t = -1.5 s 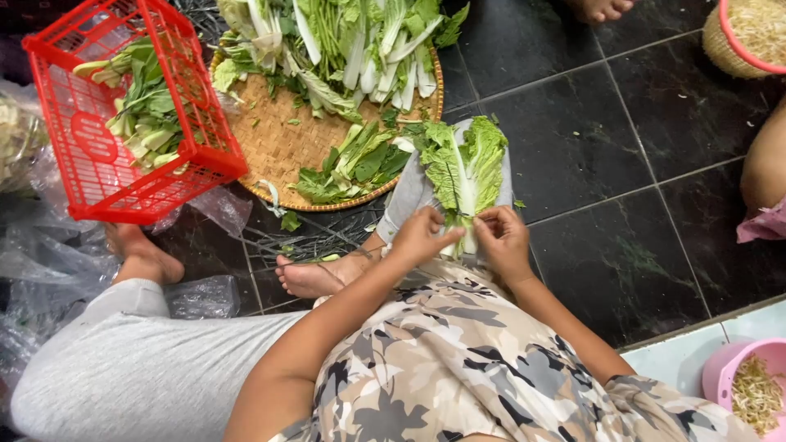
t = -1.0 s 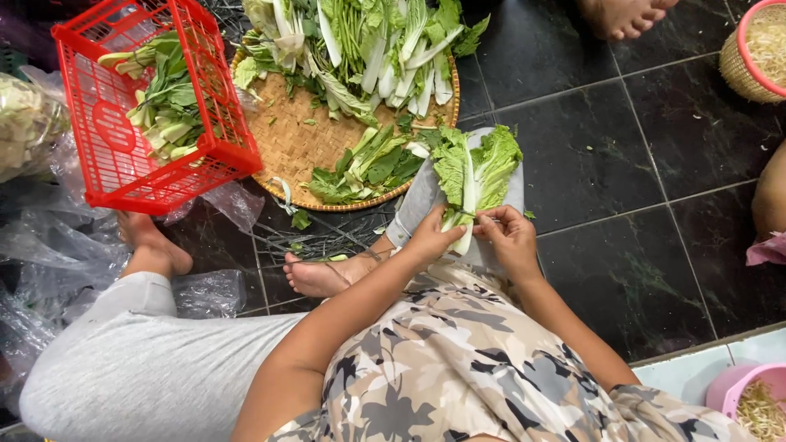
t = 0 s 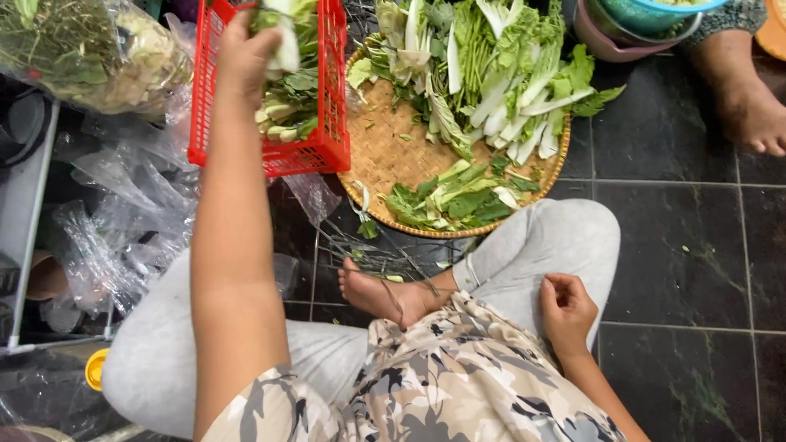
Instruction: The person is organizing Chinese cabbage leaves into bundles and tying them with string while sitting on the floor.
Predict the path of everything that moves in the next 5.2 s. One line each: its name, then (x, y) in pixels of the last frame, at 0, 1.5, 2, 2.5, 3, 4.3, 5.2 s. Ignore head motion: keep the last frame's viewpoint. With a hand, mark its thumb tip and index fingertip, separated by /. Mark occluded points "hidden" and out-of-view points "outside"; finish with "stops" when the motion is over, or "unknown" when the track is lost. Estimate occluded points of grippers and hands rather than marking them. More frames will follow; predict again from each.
tied cabbage leaf bundle: (282, 31) (296, 112) stops
thin dark string: hidden hidden hidden hidden hidden (369, 222) (539, 270)
right hand: (548, 282)/(548, 279) (443, 244)/(443, 237) (408, 240)/(411, 242) (411, 242)/(414, 238) (453, 236)/(456, 234) (369, 278)/(368, 226) (571, 278)/(569, 294)

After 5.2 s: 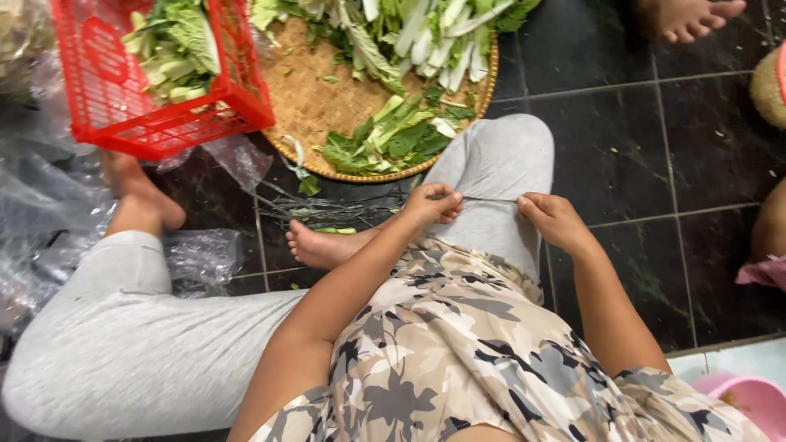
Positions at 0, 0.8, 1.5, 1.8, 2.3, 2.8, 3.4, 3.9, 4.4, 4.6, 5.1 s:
bundle of green cabbage leaves: hidden hidden outside outside outside (479, 4) outside outside outside outside (609, 42)
left hand: (459, 193)/(457, 195) (418, 216)/(405, 215) (417, 217)/(401, 212) (417, 219)/(402, 215) (414, 219)/(399, 214) (416, 219)/(400, 214) (417, 220)/(402, 214) (419, 218)/(404, 214) (420, 218)/(405, 215) (418, 218)/(404, 213) (434, 199)/(431, 195)
right hand: (518, 199)/(518, 215) (459, 64)/(463, 53) outside outside outside (456, 10)/(476, 35) outside outside outside outside (577, 48)/(587, 36)

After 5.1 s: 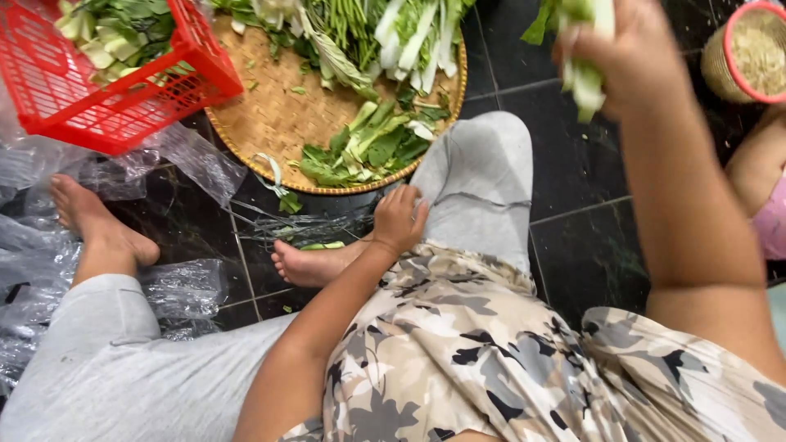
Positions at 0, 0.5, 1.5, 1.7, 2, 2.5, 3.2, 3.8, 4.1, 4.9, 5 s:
bundle of green cabbage leaves: (583, 37) (488, 165) (480, 182) (480, 182) (480, 182) (480, 182) (480, 182) (480, 182) (480, 182) (483, 176) (483, 175)
single green cabbage leaf: hidden hidden outside (458, 3) (456, 0) (486, 1) (525, 151) stops
thin dark string: (479, 199) (479, 199) (479, 199) (479, 199) (479, 199) (479, 199) (479, 199) (500, 215) (511, 221) (500, 228) (501, 227)
left hand: (426, 203)/(421, 200) (453, 212)/(450, 210) (415, 234)/(411, 228) (419, 234)/(416, 228) (420, 229)/(415, 226) (420, 228)/(417, 223) (460, 222)/(458, 218) (484, 248)/(484, 245) (501, 242)/(502, 240) (501, 226)/(501, 220) (503, 225)/(501, 219)
right hand: (559, 47)/(567, 34) (481, 253)/(504, 213) (457, 24)/(459, 24) (443, 31)/(459, 25) (439, 27)/(461, 20) outside (523, 207)/(534, 206) (520, 194)/(527, 210) (541, 202)/(541, 205) (513, 233)/(516, 226) (515, 231)/(516, 226)

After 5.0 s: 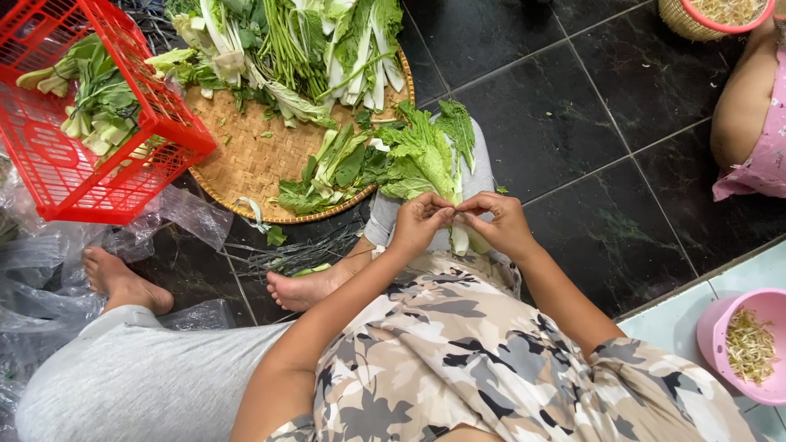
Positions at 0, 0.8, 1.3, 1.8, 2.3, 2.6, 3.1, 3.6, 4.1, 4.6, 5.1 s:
bundle of green cabbage leaves: (436, 166) (434, 163) (435, 166) (439, 169) (437, 168) (432, 143) (166, 54) (41, 52) (132, 88) hidden hidden
thin dark string: (456, 212) (453, 210) (454, 208) (453, 208) (452, 204) (434, 159) (145, 69) hidden hidden hidden hidden
left hand: (453, 209)/(451, 205) (451, 205)/(448, 203) (450, 210)/(447, 207) (424, 215)/(419, 213) (356, 268)/(349, 261) (347, 273)/(341, 264) (314, 256)/(312, 257) (49, 244)/(16, 278) outside/(23, 270) (210, 262)/(201, 247) (310, 245)/(305, 242)
right hand: (459, 212)/(458, 207) (459, 220)/(458, 213) (457, 204)/(461, 203) (480, 197)/(486, 185) (460, 216)/(470, 202) (441, 172)/(444, 156) (147, 73)/(169, 36) outside (101, 76)/(130, 82) (316, 172)/(314, 159) (358, 222)/(362, 216)

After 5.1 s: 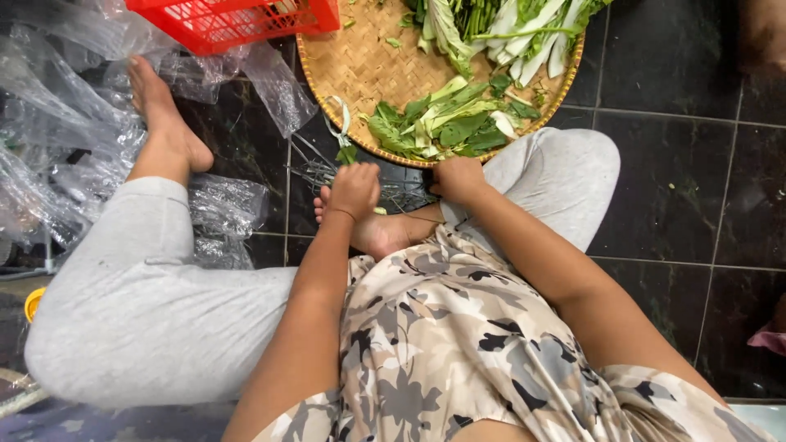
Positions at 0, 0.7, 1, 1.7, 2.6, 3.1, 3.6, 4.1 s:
thin dark string: hidden hidden hidden (289, 153) (355, 172) (578, 231) (559, 233) (559, 233)
left hand: (376, 182)/(374, 176) (297, 156)/(297, 159) (319, 152)/(310, 162) (301, 160)/(289, 169) (347, 139)/(340, 133) (508, 214)/(503, 212) (452, 226)/(447, 219) (439, 236)/(443, 227)
right hand: (434, 185)/(439, 181) (392, 214)/(392, 207) (402, 198)/(403, 190) (402, 191)/(404, 187) (369, 177)/(372, 180) (597, 226)/(597, 228) (629, 189)/(645, 170) (449, 48)/(465, 37)

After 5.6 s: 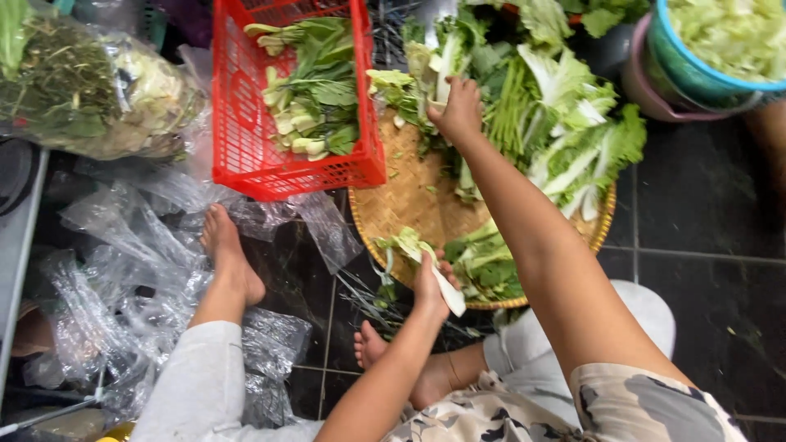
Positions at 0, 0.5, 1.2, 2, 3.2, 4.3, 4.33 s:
pale wilted cabbage leaf: (424, 260) (416, 256) (416, 255) (414, 251) (418, 261) (531, 170) (533, 171)
bunch of white-stemmed cabbage leaves: (450, 59) (450, 59) (430, 51) (433, 60) (627, 71) (598, 161) (598, 161)
left hand: (425, 251)/(442, 253) (423, 259)/(437, 264) (423, 259)/(438, 263) (422, 257)/(437, 262) (427, 264)/(434, 265) (531, 193)/(512, 193) (529, 196)/(515, 191)
right hand: (429, 110)/(446, 83) (386, 112)/(395, 67) (418, 103)/(420, 54) (414, 95)/(434, 63) (599, 95)/(606, 67) (687, 385)/(720, 381) (686, 385)/(720, 381)

